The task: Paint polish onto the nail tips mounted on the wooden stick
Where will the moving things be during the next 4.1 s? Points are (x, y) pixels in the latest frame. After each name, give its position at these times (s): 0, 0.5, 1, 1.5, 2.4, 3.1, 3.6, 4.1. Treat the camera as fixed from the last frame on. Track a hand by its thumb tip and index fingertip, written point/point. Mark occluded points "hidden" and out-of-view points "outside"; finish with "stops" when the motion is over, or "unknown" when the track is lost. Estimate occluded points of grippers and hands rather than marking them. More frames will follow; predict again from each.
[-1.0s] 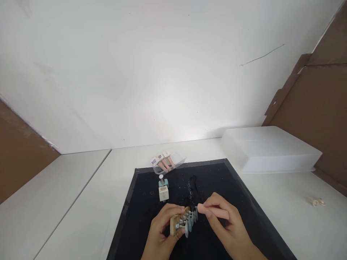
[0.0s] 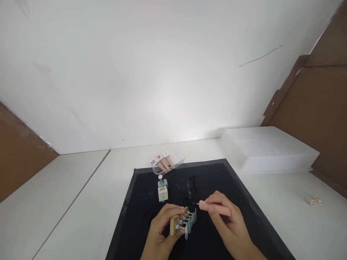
wooden stick with nail tips: (181, 220) (184, 228) (184, 229) (181, 228) (185, 227) stops
pink-handled nail polish brush: (213, 208) (212, 215) (211, 228) (219, 223) (218, 225) (219, 221) (214, 227) (217, 225)
left hand: (184, 227)/(187, 214) (181, 211)/(188, 218) (182, 213)/(189, 221) (179, 211)/(189, 215) (183, 213)/(192, 211) (182, 215)/(190, 206) (184, 215)/(191, 206) (183, 218)/(190, 207)
right hand: (208, 204)/(205, 209) (209, 216)/(200, 215) (207, 234)/(198, 230) (215, 219)/(211, 227) (215, 219)/(212, 227) (214, 216)/(214, 226) (209, 225)/(209, 234) (212, 221)/(211, 227)

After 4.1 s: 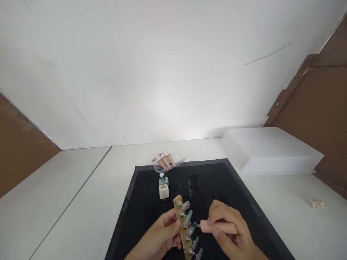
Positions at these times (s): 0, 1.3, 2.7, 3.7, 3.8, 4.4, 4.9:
pink-handled nail polish brush: (217, 227) (217, 219) (214, 226) (213, 218) (215, 217) (215, 220) (209, 217)
left hand: (183, 219)/(190, 207) (180, 216)/(188, 205) (180, 214)/(186, 202) (178, 213)/(186, 204) (178, 213)/(185, 204) (178, 212)/(185, 203) (179, 210)/(187, 207)
right hand: (212, 224)/(211, 230) (212, 213)/(212, 224) (210, 223)/(208, 230) (208, 212)/(208, 223) (210, 211)/(209, 222) (210, 215)/(210, 226) (205, 214)/(203, 222)

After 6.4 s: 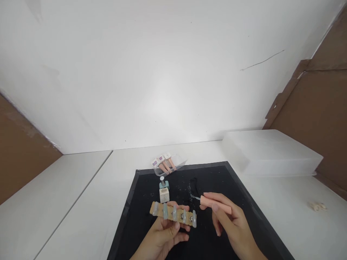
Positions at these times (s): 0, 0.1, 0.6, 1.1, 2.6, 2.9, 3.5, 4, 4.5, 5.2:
pink-handled nail polish brush: (214, 204) (213, 204) (220, 209) (217, 221) (218, 218) (221, 219) (218, 220) stops
right hand: (212, 201)/(202, 196) (212, 203)/(201, 196) (208, 206)/(205, 208) (205, 219)/(210, 238) (206, 215)/(207, 235) (209, 215)/(208, 234) (206, 216)/(209, 237) (209, 216)/(211, 235) (207, 215)/(210, 237) (208, 217)/(213, 239)

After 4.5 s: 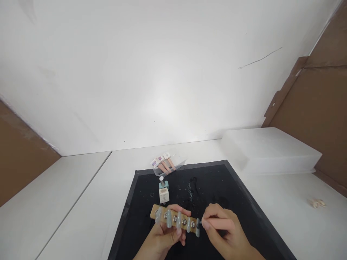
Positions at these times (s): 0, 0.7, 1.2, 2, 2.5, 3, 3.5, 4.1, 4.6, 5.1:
wooden stick with nail tips: (176, 219) (174, 221) (176, 226) (176, 228) (178, 231) (176, 227) (178, 226) (177, 224) (176, 219) (179, 221)
pink-handled nail polish brush: (216, 224) (218, 224) (215, 227) (217, 227) (217, 223) (221, 229) (219, 234) (222, 231) (223, 248) (222, 245)
left hand: (184, 228)/(183, 212) (182, 231)/(181, 209) (183, 235)/(185, 213) (183, 238)/(185, 218) (183, 245)/(187, 220) (182, 238)/(185, 217) (186, 234)/(187, 214) (181, 238)/(183, 213) (182, 228)/(183, 206) (183, 231)/(186, 208)
right hand: (204, 218)/(208, 242) (206, 220)/(211, 243) (205, 223)/(212, 239) (207, 222)/(214, 244) (206, 218)/(211, 238) (209, 219)/(217, 249) (210, 228)/(211, 245) (214, 219)/(211, 235) (214, 238)/(214, 257) (212, 235)/(211, 253)

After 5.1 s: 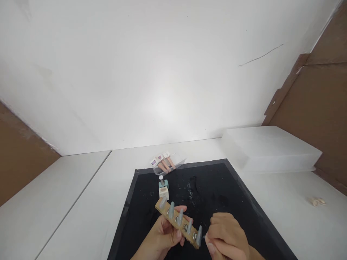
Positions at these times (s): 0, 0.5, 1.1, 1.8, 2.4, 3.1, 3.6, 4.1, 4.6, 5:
pink-handled nail polish brush: (223, 247) (224, 234) (223, 240) (225, 238) (221, 241) (219, 237) (219, 234) (221, 240) (222, 243) (223, 244)
left hand: (182, 232)/(185, 208) (183, 232)/(186, 209) (182, 229)/(186, 207) (178, 222)/(182, 204) (181, 224)/(183, 206) (181, 229)/(183, 209) (180, 229)/(183, 209) (181, 225)/(182, 208) stops
right hand: (212, 236)/(211, 256) (214, 221)/(210, 241) (212, 234)/(210, 256) (215, 232)/(210, 251) (212, 247)/(206, 251) (209, 236)/(203, 244) (208, 231)/(201, 241) (211, 245)/(204, 249) (214, 247)/(204, 254) (215, 250)/(205, 256)

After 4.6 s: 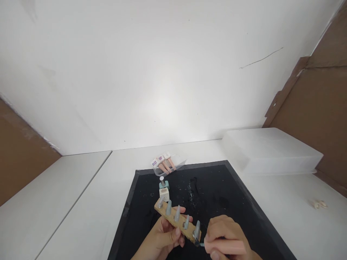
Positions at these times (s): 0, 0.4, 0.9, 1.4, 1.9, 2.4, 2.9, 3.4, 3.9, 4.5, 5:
right hand: (215, 251)/(206, 257) (216, 253)/(207, 259) (214, 247)/(206, 251) (213, 245)/(207, 256) (212, 244)/(208, 257) (214, 246)/(207, 259) (213, 244)/outside (214, 238)/(211, 258) (214, 239)/outside (217, 240)/(210, 253) (214, 235)/(207, 250)

